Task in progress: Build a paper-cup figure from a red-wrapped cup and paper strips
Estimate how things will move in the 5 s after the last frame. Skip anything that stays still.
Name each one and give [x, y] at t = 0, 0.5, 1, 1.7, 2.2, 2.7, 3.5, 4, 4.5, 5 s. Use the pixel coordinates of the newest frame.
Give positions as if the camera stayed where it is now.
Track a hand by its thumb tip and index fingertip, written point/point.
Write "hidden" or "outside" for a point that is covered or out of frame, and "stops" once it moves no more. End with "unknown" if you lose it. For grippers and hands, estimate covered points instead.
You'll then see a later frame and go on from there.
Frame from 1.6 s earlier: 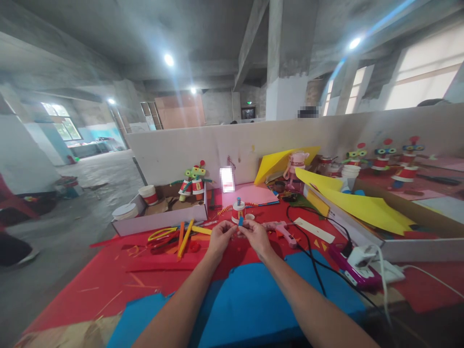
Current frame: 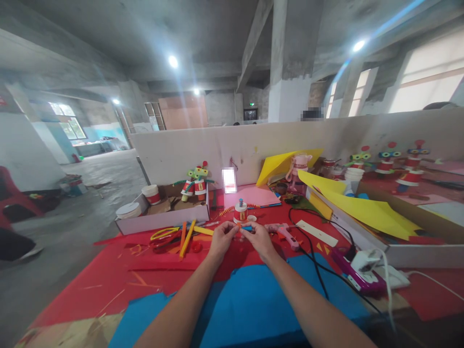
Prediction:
pink hot glue gun: [281, 230] [281, 230] [281, 230] [281, 230] [281, 230] [281, 230] [281, 230] [281, 230] [281, 230] [279, 220]
right hand: [239, 228]/[241, 228] [240, 226]/[241, 227] [249, 219]/[244, 224] [240, 228]/[239, 226] [241, 226]/[242, 226] [240, 228]/[240, 227] [240, 226]/[241, 228] [238, 228]/[239, 229] [288, 236]/[290, 236] [286, 233]/[289, 229]

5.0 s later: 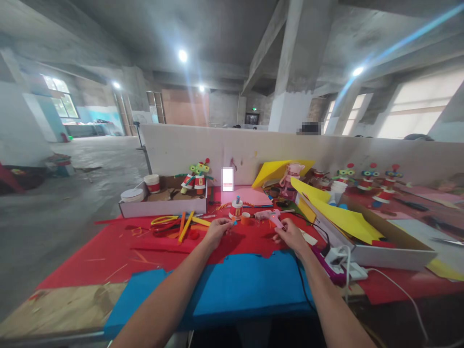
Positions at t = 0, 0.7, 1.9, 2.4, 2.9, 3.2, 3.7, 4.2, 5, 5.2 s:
pink hot glue gun: [271, 217] [259, 223] [250, 228] [250, 227] [256, 223] [267, 223] [264, 224] [273, 224] stops
right hand: [275, 228]/[278, 225] [257, 232]/[256, 230] [250, 238]/[247, 229] [251, 237]/[247, 225] [255, 231]/[254, 232] [265, 231]/[267, 237] [260, 217]/[264, 220] [236, 223]/[236, 223] stops

